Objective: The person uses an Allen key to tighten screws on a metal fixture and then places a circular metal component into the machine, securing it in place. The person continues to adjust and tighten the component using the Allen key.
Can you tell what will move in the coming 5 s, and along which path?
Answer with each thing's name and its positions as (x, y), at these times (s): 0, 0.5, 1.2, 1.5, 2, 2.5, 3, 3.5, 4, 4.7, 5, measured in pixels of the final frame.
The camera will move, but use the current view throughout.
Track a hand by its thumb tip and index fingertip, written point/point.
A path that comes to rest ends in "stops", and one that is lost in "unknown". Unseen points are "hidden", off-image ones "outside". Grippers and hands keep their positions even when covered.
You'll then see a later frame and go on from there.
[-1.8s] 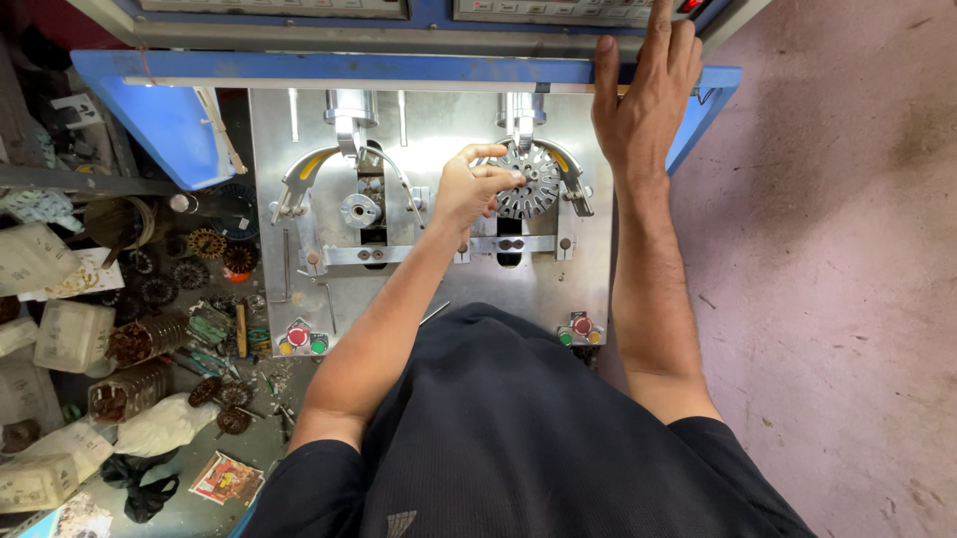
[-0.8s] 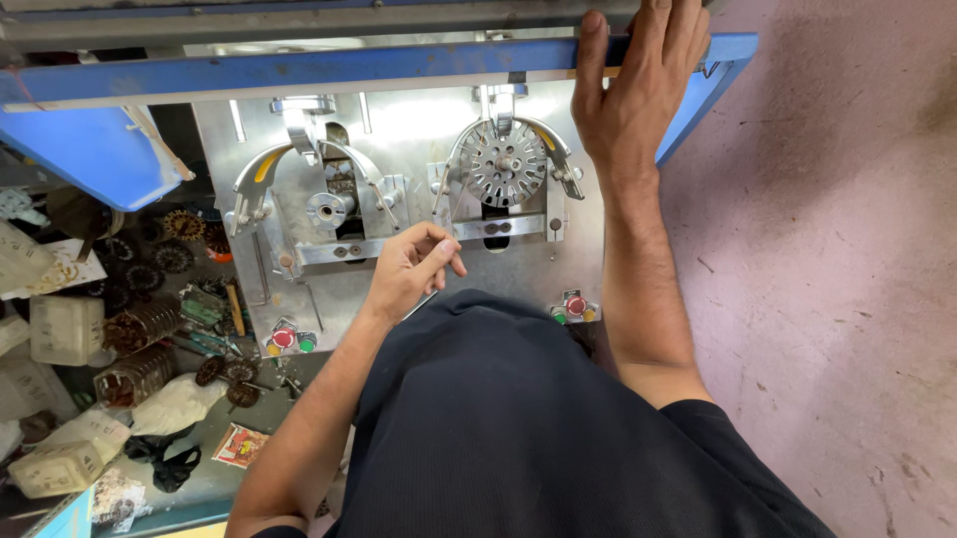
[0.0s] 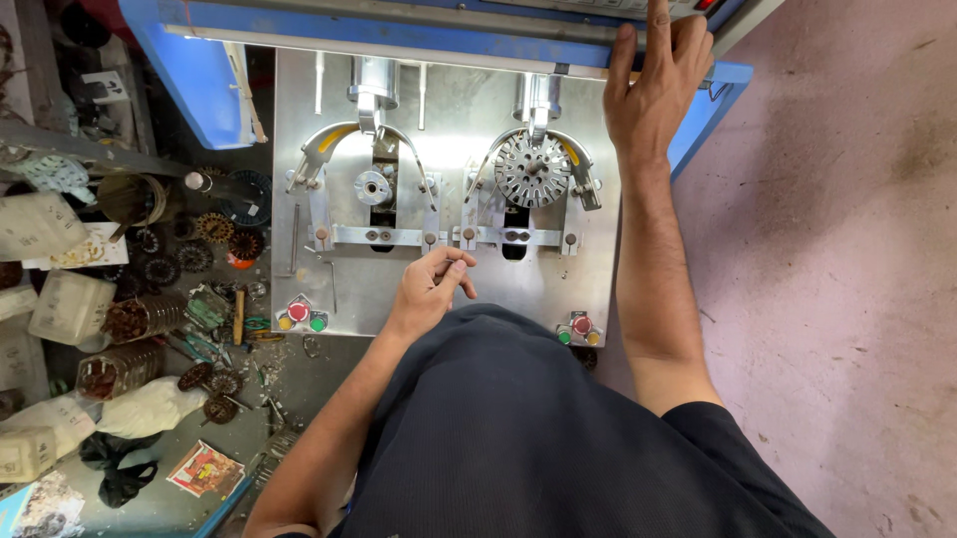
Allen key: hidden hidden hidden hidden hidden hidden hidden (417, 300) (395, 298) (359, 294) (359, 294)
left hand: (461, 263)/(472, 265) (449, 269)/(459, 270) (487, 290)/(494, 291) (483, 301)/(489, 304) (482, 297)/(489, 300) (498, 298)/(507, 298) (493, 307)/(493, 297) (412, 308)/(404, 305) (394, 279)/(382, 280) (518, 290)/(520, 282) (517, 315)/(515, 310)
right hand: (630, 29)/outside (600, 141)/(619, 112) (576, 338)/(596, 323) (597, 352)/(610, 338) (593, 348)/(608, 338) (602, 321)/(610, 312) (539, 250)/(526, 242) (537, 258)/(530, 254) (530, 274)/(530, 269) (537, 306)/(531, 292) (611, 201)/(612, 189)

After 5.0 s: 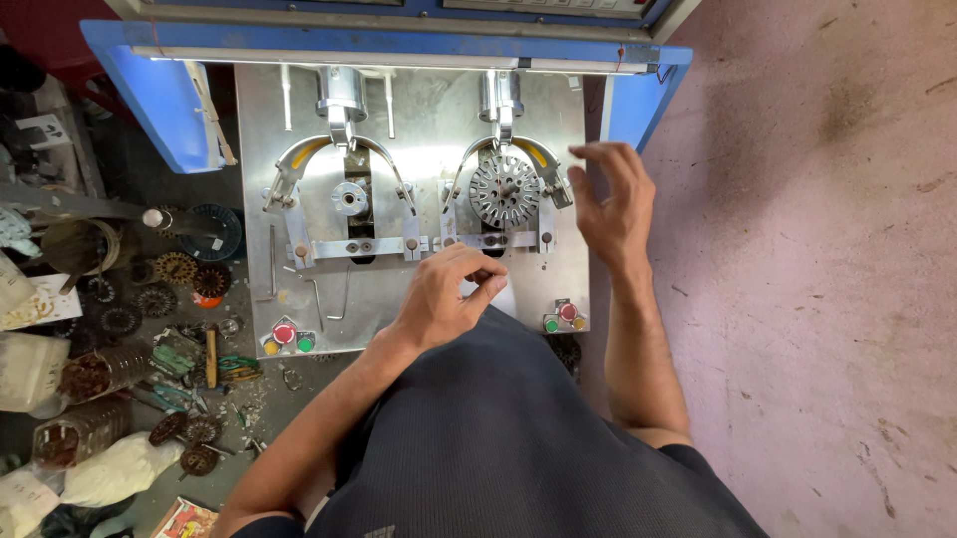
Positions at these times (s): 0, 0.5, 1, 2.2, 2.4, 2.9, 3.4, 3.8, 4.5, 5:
left hand: (501, 280)/(499, 277) (473, 214)/(473, 212) (505, 258)/(504, 252) (492, 311)/(491, 304) (493, 314)/(492, 306) (498, 315)/(497, 307) (503, 314)/(503, 308) (507, 314)/(507, 308) (525, 317)/(525, 311) (400, 256)/(397, 255)
right hand: (572, 164)/(571, 151) (565, 45)/(576, 27) (556, 41)/(569, 13) (554, 311)/(560, 298) (552, 317)/(566, 298) (548, 317)/(569, 291) (557, 304)/(571, 297) (556, 304)/(565, 305) (552, 306)/(561, 307) (512, 296)/(515, 289)

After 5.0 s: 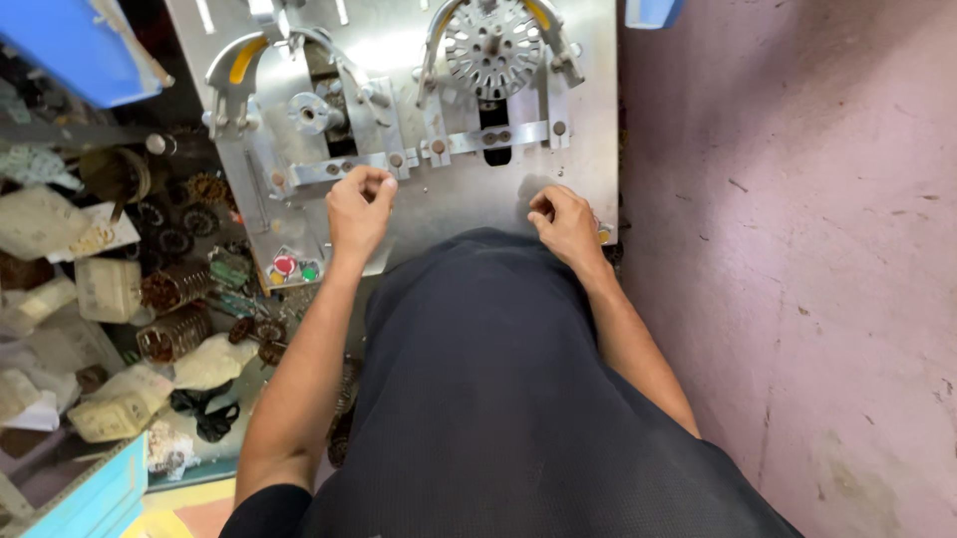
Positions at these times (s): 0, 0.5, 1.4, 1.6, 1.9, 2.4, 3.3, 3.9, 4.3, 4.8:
Allen key: (343, 222) (343, 222) (508, 149) (530, 133) (526, 120) (517, 115) (510, 119) hidden hidden hidden
left hand: (395, 181)/(393, 180) (340, 231)/(322, 233) (504, 143)/(503, 141) (516, 106)/(521, 104) (504, 86)/(510, 84) (496, 89)/(502, 77) (491, 84)/(498, 84) (432, 25)/(437, 31) outside outside
right hand: (531, 216)/(535, 208) (442, 248)/(442, 234) (521, 168)/(504, 172) (544, 142)/(521, 144) (536, 118)/(526, 137) (522, 121)/(517, 143) (513, 119)/(520, 138) (479, 100)/(555, 39) (470, 86)/(530, 29) (484, 95)/(531, 42)

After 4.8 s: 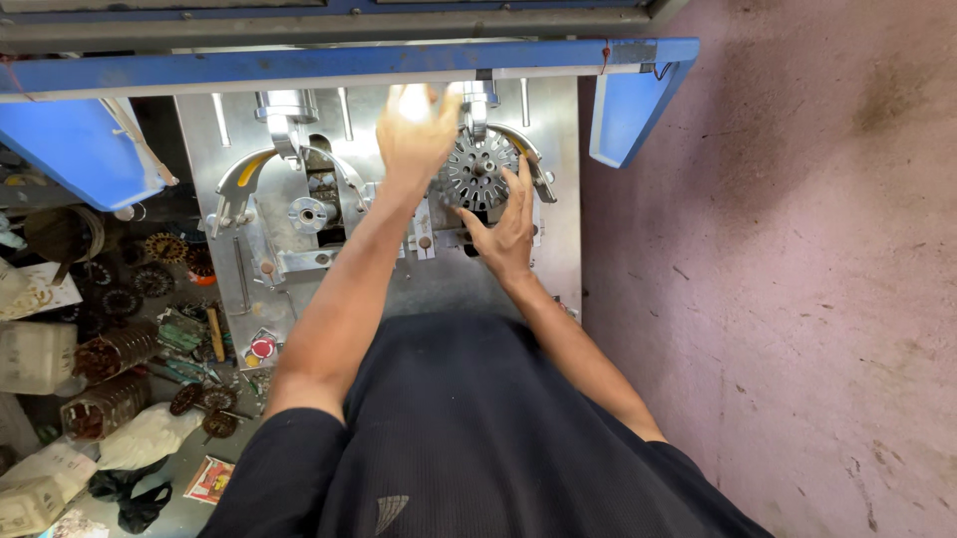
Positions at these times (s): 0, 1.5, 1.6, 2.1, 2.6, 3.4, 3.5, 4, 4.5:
left hand: (450, 84)/(436, 88) (472, 196)/(478, 185) (468, 195)/(476, 186) (467, 194)/(478, 189) (472, 195)/(483, 190) (465, 190)/(469, 184) stops
right hand: (461, 209)/(503, 170) (490, 240)/(490, 237) (491, 236)/(491, 233) (492, 237)/(495, 243) (489, 242)/(488, 240) (488, 250)/(483, 244) (487, 250)/(482, 244) (482, 239)/(482, 240) (496, 228)/(486, 240)

